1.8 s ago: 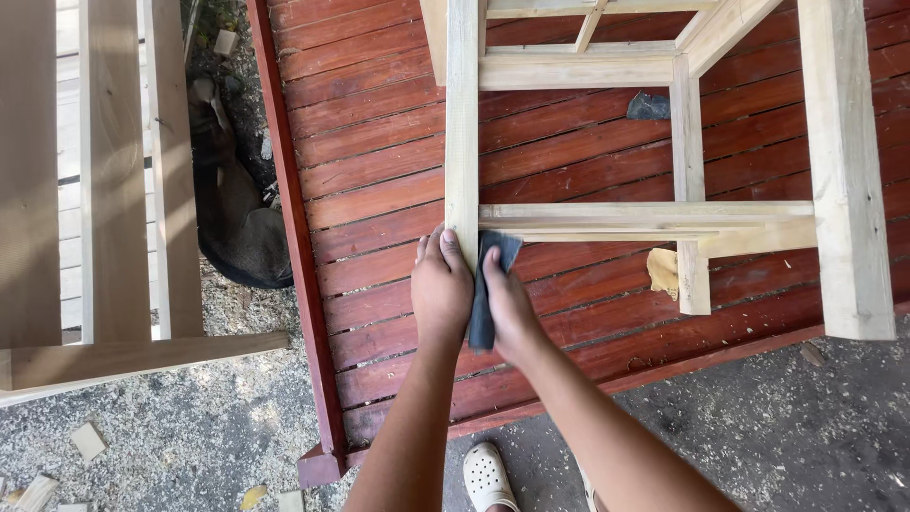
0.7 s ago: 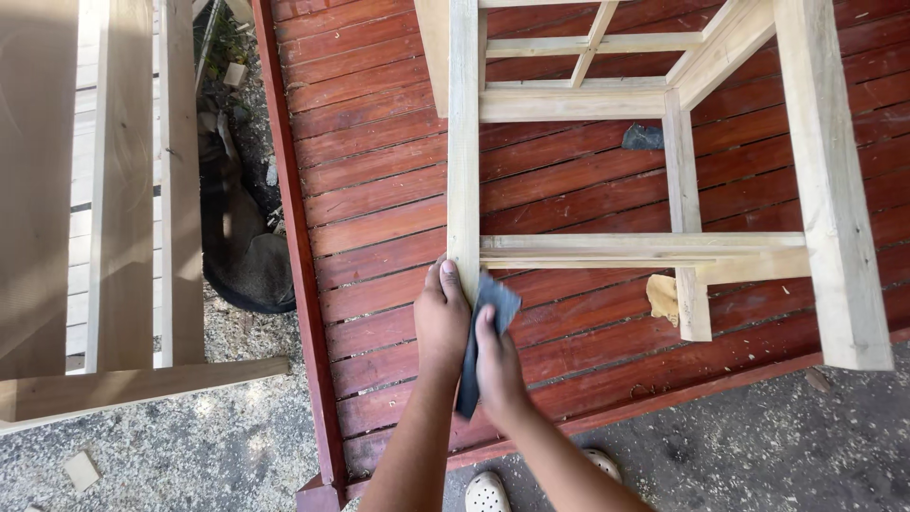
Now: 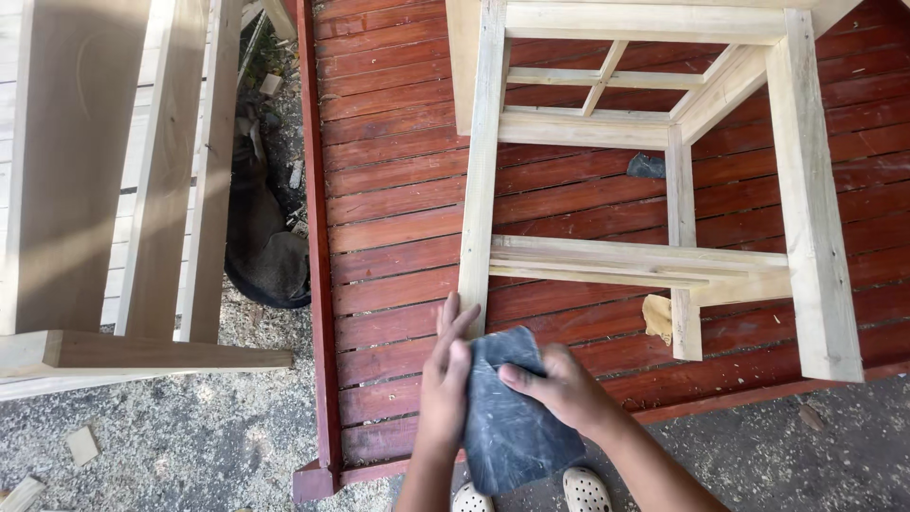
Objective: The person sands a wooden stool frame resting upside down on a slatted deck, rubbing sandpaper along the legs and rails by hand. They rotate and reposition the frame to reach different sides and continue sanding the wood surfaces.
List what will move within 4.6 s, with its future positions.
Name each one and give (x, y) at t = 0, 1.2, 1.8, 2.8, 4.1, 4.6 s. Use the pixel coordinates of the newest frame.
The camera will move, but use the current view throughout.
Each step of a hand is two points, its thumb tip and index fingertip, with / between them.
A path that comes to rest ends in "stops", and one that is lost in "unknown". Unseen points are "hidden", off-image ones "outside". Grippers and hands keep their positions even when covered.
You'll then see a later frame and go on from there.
sandpaper sheet, dark grey with tan backing: (512, 412) (452, 336) (448, 316) (472, 384) (498, 120) (490, 174)
left hand: (462, 340)/(473, 309) (451, 305)/(471, 314) (451, 299)/(475, 304) (454, 348)/(469, 342) (504, 137)/(492, 95) (506, 199)/(503, 152)
right hand: (510, 367)/(511, 380) (461, 296)/(467, 249) (463, 293)/(468, 247) (465, 297)/(469, 250) (529, 264)/(533, 227) (526, 262)/(535, 221)

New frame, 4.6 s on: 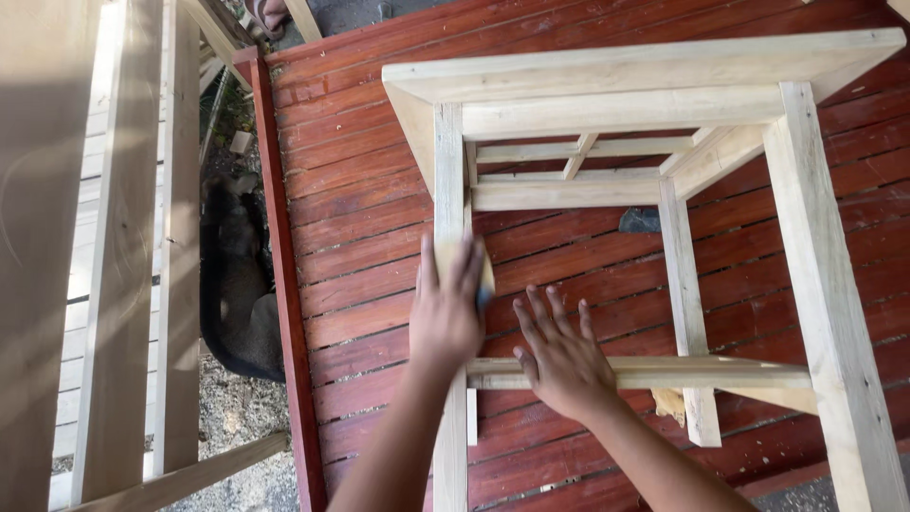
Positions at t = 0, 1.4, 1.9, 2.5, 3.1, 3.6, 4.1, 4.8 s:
sandpaper sheet, dark grey with tan backing: (466, 266) (441, 312) (426, 225) (420, 307) (430, 269) (438, 214) (439, 254) (457, 157)
left hand: (487, 292)/(479, 242) (467, 345)/(471, 320) (460, 260)/(445, 245) (446, 348)/(431, 323) (462, 315)/(446, 303) (477, 262)/(456, 252) (478, 303)/(471, 296) (472, 151)/(452, 142)
right hand: (517, 348)/(523, 300) (539, 171)/(545, 80) (533, 183)/(526, 91) (534, 190)/(520, 95) (543, 182)/(526, 86) (525, 201)/(532, 99) (499, 289)/(487, 226) (497, 207)/(470, 150)

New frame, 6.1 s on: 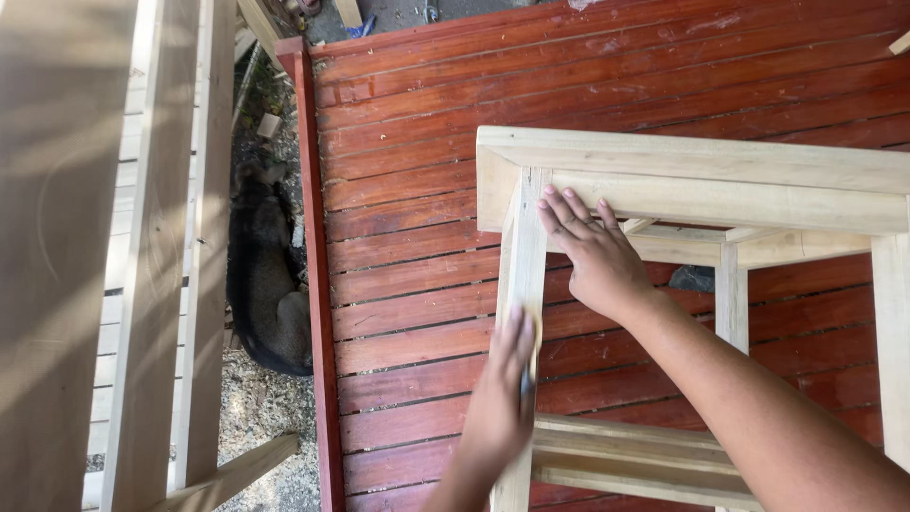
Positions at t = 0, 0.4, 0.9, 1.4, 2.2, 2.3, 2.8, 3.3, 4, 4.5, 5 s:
sandpaper sheet, dark grey with tan backing: (526, 341) (530, 258) (520, 247) (517, 221) (560, 245) (618, 246) (670, 236) (731, 328) (732, 256) (862, 355) (786, 352)
left hand: (524, 378)/(532, 315) (537, 291)/(543, 243) (531, 277)/(535, 233) (526, 239)/(522, 194) (618, 218)/(598, 184) (688, 234)/(682, 191) (746, 255)/(754, 214) (805, 385)/(841, 355) (812, 278)/(822, 243) outside/(904, 309) (716, 241)/(719, 181)
right hand: (586, 256)/(539, 204) (585, 249)/(538, 200) (580, 246)/(533, 199) (598, 236)/(541, 194) (750, 270)/(749, 213) (768, 270)/(774, 211) (810, 336)/(843, 293) (819, 418)/(801, 420) (798, 403)/(783, 404) (907, 363)/(836, 315) (764, 386)/(792, 321)

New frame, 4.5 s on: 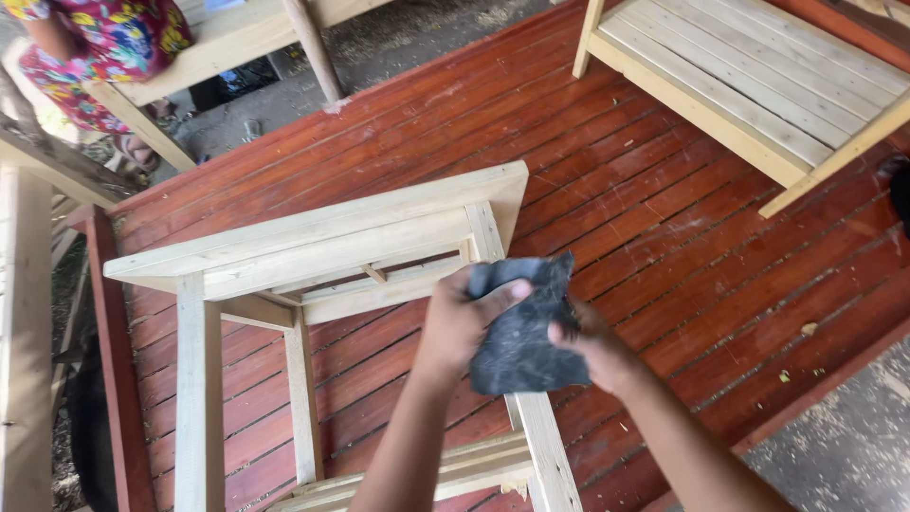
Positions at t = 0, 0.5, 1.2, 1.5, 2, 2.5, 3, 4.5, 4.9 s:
sandpaper sheet, dark grey with tan backing: (523, 330) (524, 340) (520, 323) (508, 277) (512, 271) (514, 278) (529, 285) (518, 288) (525, 294)
left hand: (521, 289)/(515, 287) (443, 268)/(423, 221) (466, 278)/(491, 231) (461, 278)/(488, 233) (468, 278)/(496, 229) (469, 281)/(495, 230) (470, 283)/(492, 237) (467, 268)/(489, 245) (468, 266)/(491, 244)
right hand: (559, 324)/(538, 298) (523, 375)/(516, 314) (521, 351)/(524, 299) (504, 311)/(507, 260) (512, 305)/(518, 263) (523, 315)/(515, 270) (507, 311)/(511, 272) (510, 298)/(501, 279) (518, 311)/(517, 282)

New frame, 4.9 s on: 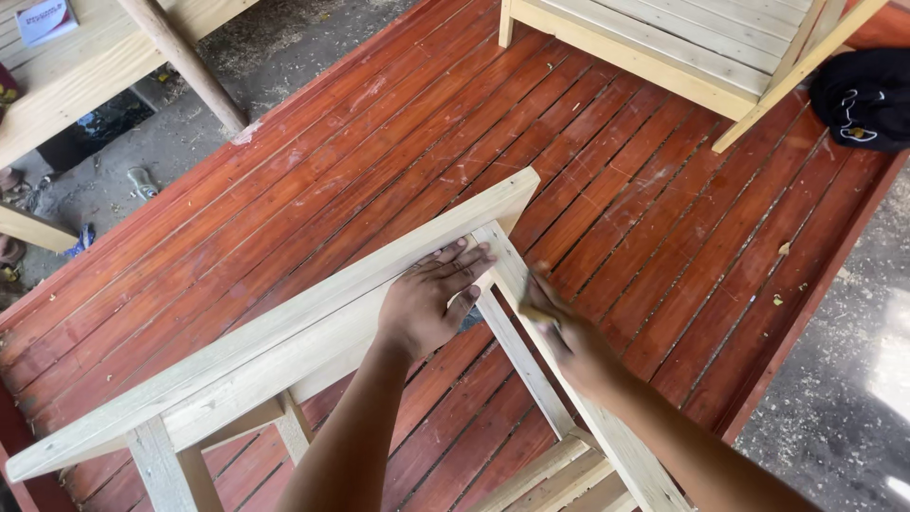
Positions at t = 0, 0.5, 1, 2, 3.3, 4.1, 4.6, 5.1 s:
sandpaper sheet, dark grey with tan backing: (536, 299) (542, 293) (544, 284) (585, 366) (488, 260) (553, 316) (531, 319) (527, 293)
left hand: (473, 288)/(489, 257) (475, 291)/(490, 258) (476, 292)/(490, 260) (457, 260)/(469, 240) (458, 262)/(468, 249) (458, 259)/(467, 252) (462, 261)/(468, 249) (467, 262)/(469, 253)
right hand: (535, 319)/(524, 287) (528, 287)/(520, 260) (536, 282)/(536, 310) (575, 393)/(560, 342) (486, 286)/(499, 221) (538, 344)/(507, 287) (526, 334)/(514, 277) (517, 308)/(507, 266)

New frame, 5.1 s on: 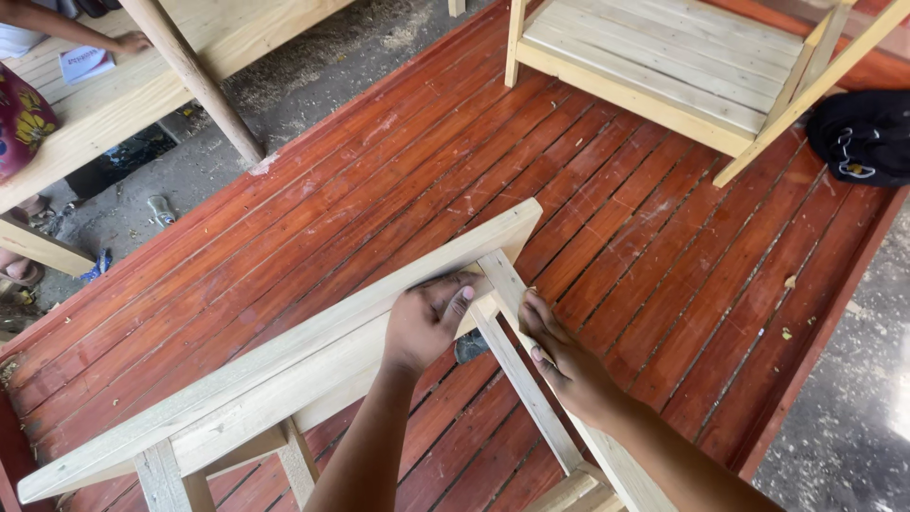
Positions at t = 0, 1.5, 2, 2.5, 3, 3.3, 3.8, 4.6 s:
sandpaper sheet, dark grey with tan backing: (532, 321) (503, 282) (525, 314) (521, 320) (570, 330) (553, 325) (530, 304) (576, 414)
left hand: (472, 290)/(475, 282) (470, 297)/(474, 287) (474, 297)/(476, 286) (477, 298)/(478, 287) (474, 294)/(478, 283) (469, 292)/(472, 281) (465, 285)/(470, 275) (455, 272)/(459, 264)
right hand: (522, 337)/(512, 295) (512, 307)/(508, 270) (512, 314)/(510, 277) (509, 317)/(508, 275) (520, 351)/(507, 309) (519, 347)/(505, 310) (526, 327)/(511, 295) (579, 443)/(565, 393)

